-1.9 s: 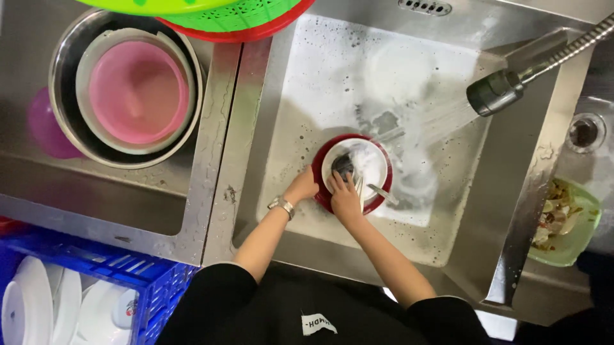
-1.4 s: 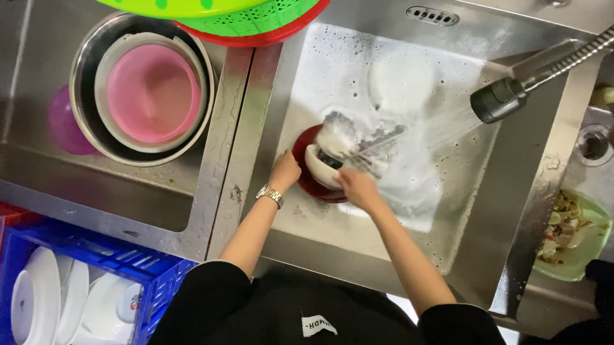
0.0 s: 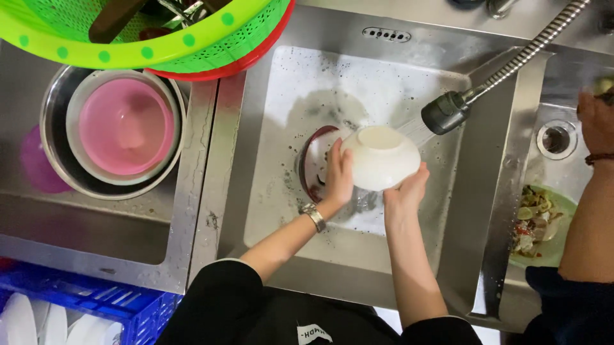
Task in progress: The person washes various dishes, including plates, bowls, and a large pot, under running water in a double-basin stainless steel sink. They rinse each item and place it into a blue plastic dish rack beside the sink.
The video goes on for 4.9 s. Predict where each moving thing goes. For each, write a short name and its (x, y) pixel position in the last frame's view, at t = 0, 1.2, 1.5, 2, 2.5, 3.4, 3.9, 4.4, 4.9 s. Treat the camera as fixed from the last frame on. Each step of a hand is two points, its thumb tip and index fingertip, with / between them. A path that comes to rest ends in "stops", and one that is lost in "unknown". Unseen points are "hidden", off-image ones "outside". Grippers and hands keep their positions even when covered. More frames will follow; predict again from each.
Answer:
white ceramic bowl: (381, 158) (374, 167) (381, 172) (383, 171) (365, 157) (370, 180) (372, 177) (372, 173) (355, 157)
left hand: (351, 152)/(342, 139) (377, 176)/(380, 159) (349, 165)/(353, 148) (359, 149)/(362, 166) (361, 161)/(341, 137) (342, 172)/(345, 176) (341, 175)/(348, 170) (331, 152)/(345, 151) (323, 144)/(335, 134)
right hand: (426, 158)/(413, 156) (398, 155)/(387, 158) (423, 160)/(409, 158) (351, 197)/(359, 190) (357, 194)/(351, 185) (353, 186)/(362, 150) (357, 189)/(339, 156) (328, 185)/(338, 148) (350, 212)/(359, 180)

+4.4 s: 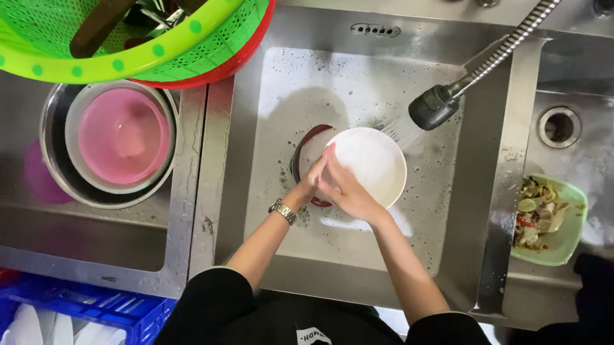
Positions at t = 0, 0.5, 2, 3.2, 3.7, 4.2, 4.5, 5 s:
white ceramic bowl: (365, 169) (348, 153) (353, 172) (374, 183) (355, 147) (374, 157) (354, 176) (219, 229)
left hand: (323, 149)/(338, 147) (314, 141)/(327, 130) (378, 165)/(384, 149) (356, 170)/(356, 144) (363, 149)/(339, 129) (343, 150)/(340, 130) (331, 161)/(320, 149) (171, 257)/(159, 229)
right hand: (320, 183)/(329, 145) (345, 208)/(353, 176) (388, 160)/(379, 162) (362, 191)/(376, 159) (352, 184)/(351, 169) (404, 162)/(399, 150) (397, 175)/(385, 168) (246, 215)/(250, 197)

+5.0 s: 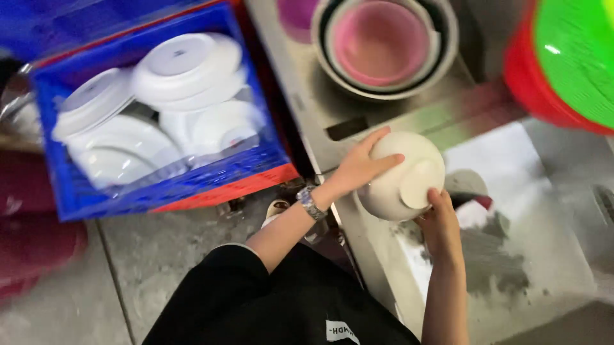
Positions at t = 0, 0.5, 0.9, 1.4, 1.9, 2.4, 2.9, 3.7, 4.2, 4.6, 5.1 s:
white ceramic bowl: (401, 175) (184, 159) (130, 191) (125, 190) (100, 193) (100, 193) hidden hidden hidden hidden hidden
black bowl with red inside: (465, 206) (465, 206) (465, 206) (465, 206) (465, 206) (459, 225) (463, 232) (493, 282) (501, 279) (512, 285) (466, 286)
left hand: (402, 159)/(388, 131) (133, 169)/(120, 141) (87, 198)/(80, 188) (86, 198)/(74, 186) (224, 153)/(225, 138) (424, 247)/(426, 239) (458, 236)/(449, 212) (535, 277)/(555, 267) (542, 299)/(560, 294) (508, 265)/(516, 249) (527, 264)/(514, 256)
right hand: (436, 192)/(432, 182) (189, 184)/(212, 138) (110, 210)/(132, 161) (114, 207)/(133, 160) (299, 171)/(303, 159) (407, 246)/(424, 238) (416, 250)/(418, 249) (551, 278)/(511, 272) (572, 300)/(536, 287) (542, 332)/(519, 317) (530, 297)/(501, 296)

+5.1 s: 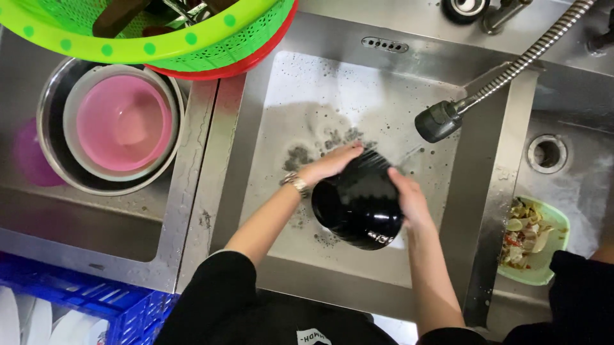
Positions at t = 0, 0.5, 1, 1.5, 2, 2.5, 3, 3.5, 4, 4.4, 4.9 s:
black bowl with red inside: (359, 199) (386, 164) (396, 179) (381, 157) (367, 149) (364, 177) (360, 153) (376, 149) (383, 174) (360, 162) (317, 203)
left hand: (364, 148)/(364, 143) (347, 160)/(348, 138) (360, 143)/(360, 136) (359, 153)/(356, 151) (356, 160)/(330, 128) (325, 166)/(331, 164) (320, 145)/(325, 148) (369, 158)/(363, 128) (350, 136)/(358, 125) (377, 158)/(384, 128) (298, 213)/(284, 178)
right hand: (389, 166)/(386, 179) (439, 171)/(424, 169) (433, 186)/(428, 189) (346, 195)/(344, 172) (335, 192)/(325, 172) (367, 181)/(363, 155) (318, 195)/(319, 161) (396, 146)/(388, 141) (428, 171)/(409, 166) (383, 141)/(378, 143) (385, 171)/(363, 167)

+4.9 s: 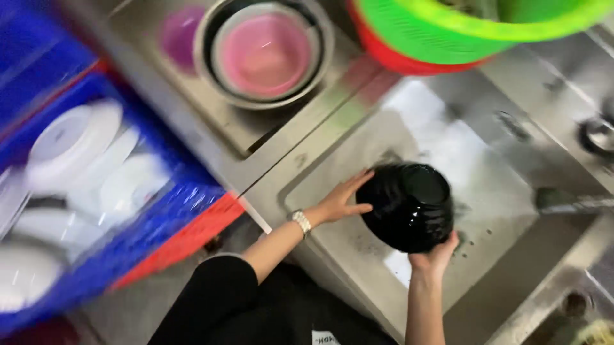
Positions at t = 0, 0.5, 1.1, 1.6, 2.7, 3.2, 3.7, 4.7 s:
black bowl with red inside: (406, 207) (188, 170) (18, 211) outside hidden hidden hidden hidden
black faucet spray head on flexible hose: (555, 200) hidden hidden hidden (522, 215) (498, 159) (488, 160) (532, 210)
left hand: (372, 207)/(375, 173) (163, 226)/(117, 186) outside (2, 230)/outside (532, 236)/(539, 201) (493, 179)/(518, 158) (475, 182)/(507, 154) (358, 220)/(352, 210)
right hand: (467, 220)/(443, 206) (253, 146)/(242, 143) (62, 167)/(60, 171) (49, 209)/(56, 204) (390, 226)/(402, 229) (427, 239)/(429, 243) (416, 202)/(432, 204) (366, 243)/(388, 236)

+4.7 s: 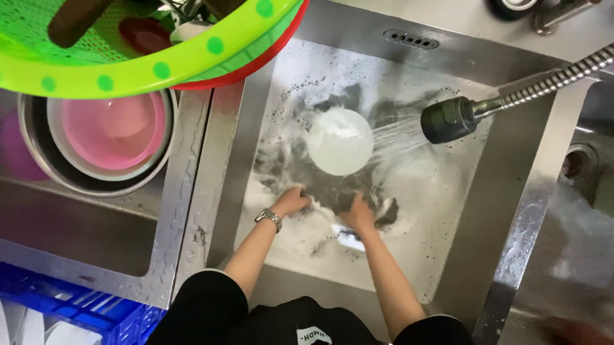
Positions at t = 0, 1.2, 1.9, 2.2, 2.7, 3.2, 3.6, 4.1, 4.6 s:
clear drinking glass: hidden (385, 144) (342, 168) (360, 142) (368, 158) (356, 169) (364, 166) (365, 186) (354, 183)
left hand: (313, 203)/(305, 192) (380, 164)/(376, 119) (319, 146)/(325, 132) (342, 132)/(346, 120) (348, 135)/(353, 138) (356, 140)/(359, 129) (357, 148)/(354, 149) (372, 166)/(371, 171) (362, 157)/(355, 165)
right hand: (338, 214)/(355, 192) (365, 152)/(384, 131) (365, 146)/(348, 152) (391, 128)/(355, 126) (351, 179)/(384, 138) (375, 150)/(360, 150) (350, 139)/(353, 147) (349, 188)/(345, 169) (341, 181)/(347, 167)

